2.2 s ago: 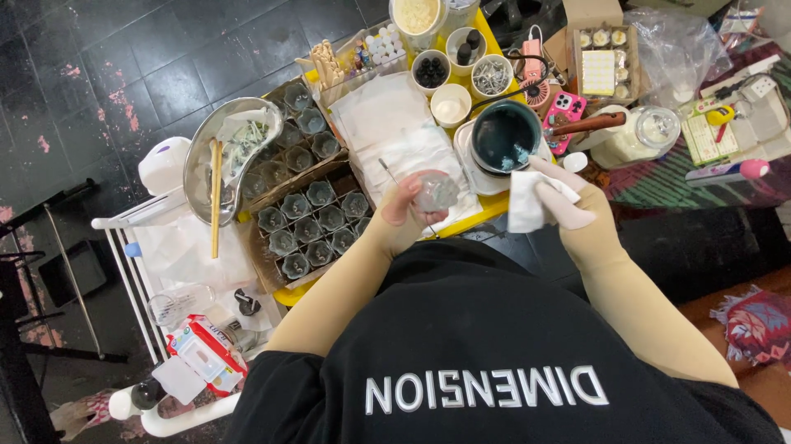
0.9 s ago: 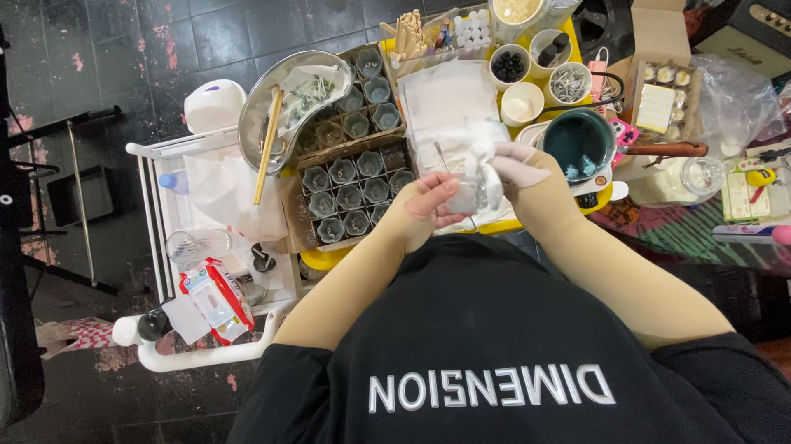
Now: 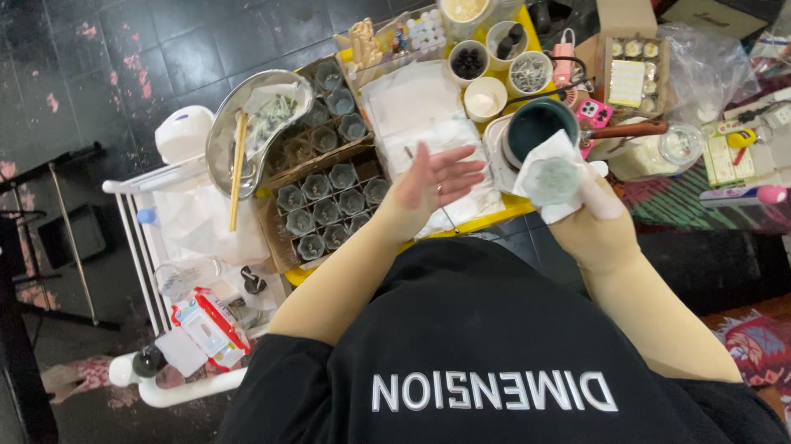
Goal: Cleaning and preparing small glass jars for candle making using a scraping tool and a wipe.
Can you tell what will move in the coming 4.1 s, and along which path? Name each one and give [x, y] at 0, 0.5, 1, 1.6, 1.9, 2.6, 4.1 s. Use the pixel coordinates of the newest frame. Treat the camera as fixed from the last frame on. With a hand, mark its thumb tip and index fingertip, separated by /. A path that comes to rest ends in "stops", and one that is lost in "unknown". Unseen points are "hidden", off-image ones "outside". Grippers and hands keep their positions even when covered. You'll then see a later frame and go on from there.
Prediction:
small hexagonal glass jar: [552, 180] [612, 182] [594, 178] [534, 179] [478, 185] [431, 196] [438, 209]
white wipe: [552, 170] [609, 185] [595, 180] [552, 176] [491, 180] [438, 181] [457, 213]
left hand: [417, 140]/[474, 149] [524, 146]/[565, 117] [542, 154]/[561, 113] [526, 209]/[530, 141] [489, 216]/[478, 158] [438, 220]/[396, 166] [429, 238]/[427, 203]
right hand: [563, 177]/[542, 158] [647, 182]/[620, 162] [627, 173]/[603, 152] [579, 164]/[544, 148] [506, 173]/[482, 165] [459, 184]/[437, 173] [473, 201]/[457, 182]

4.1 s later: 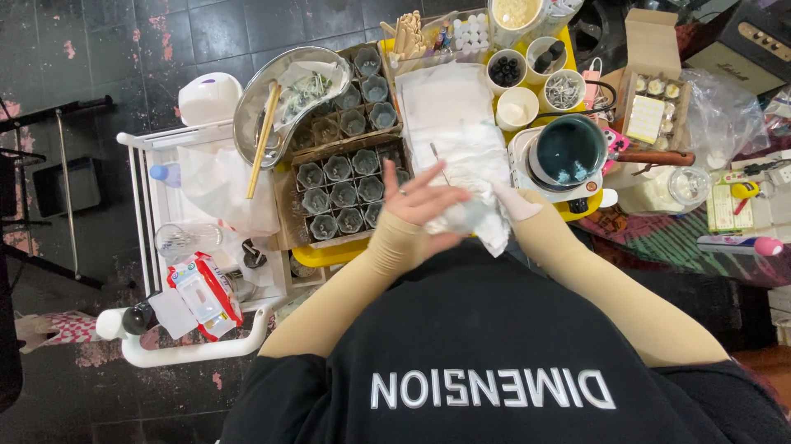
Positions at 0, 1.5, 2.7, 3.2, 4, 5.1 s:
small hexagonal glass jar: [463, 213] [393, 153] stops
white wipe: [484, 220] [483, 209] [528, 239] [553, 222] [550, 217] [549, 212]
small hexagonal glass jar: [398, 185] [398, 185] [464, 166] [550, 162] [557, 168] [544, 165]
left hand: [462, 237]/[468, 201] [409, 193]/[377, 173] [449, 156]/[462, 150] [550, 143]/[541, 151] [544, 147]/[538, 155] [536, 143]/[545, 157]
right hand: [503, 210]/[489, 190] [497, 199]/[484, 200] [530, 226]/[532, 182] [554, 214]/[579, 169] [559, 202]/[575, 162] [543, 207]/[583, 161]

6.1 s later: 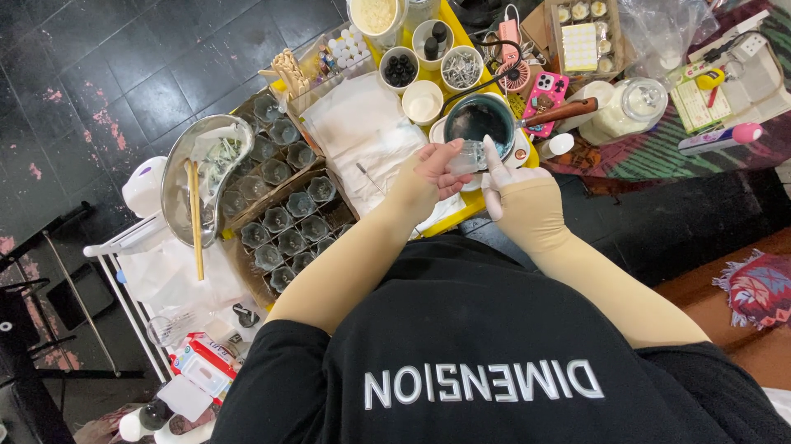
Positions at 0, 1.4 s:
left hand: [455, 142]/[453, 152] [472, 178]/[468, 145]
right hand: [487, 182]/[488, 136] [501, 172]/[490, 135]

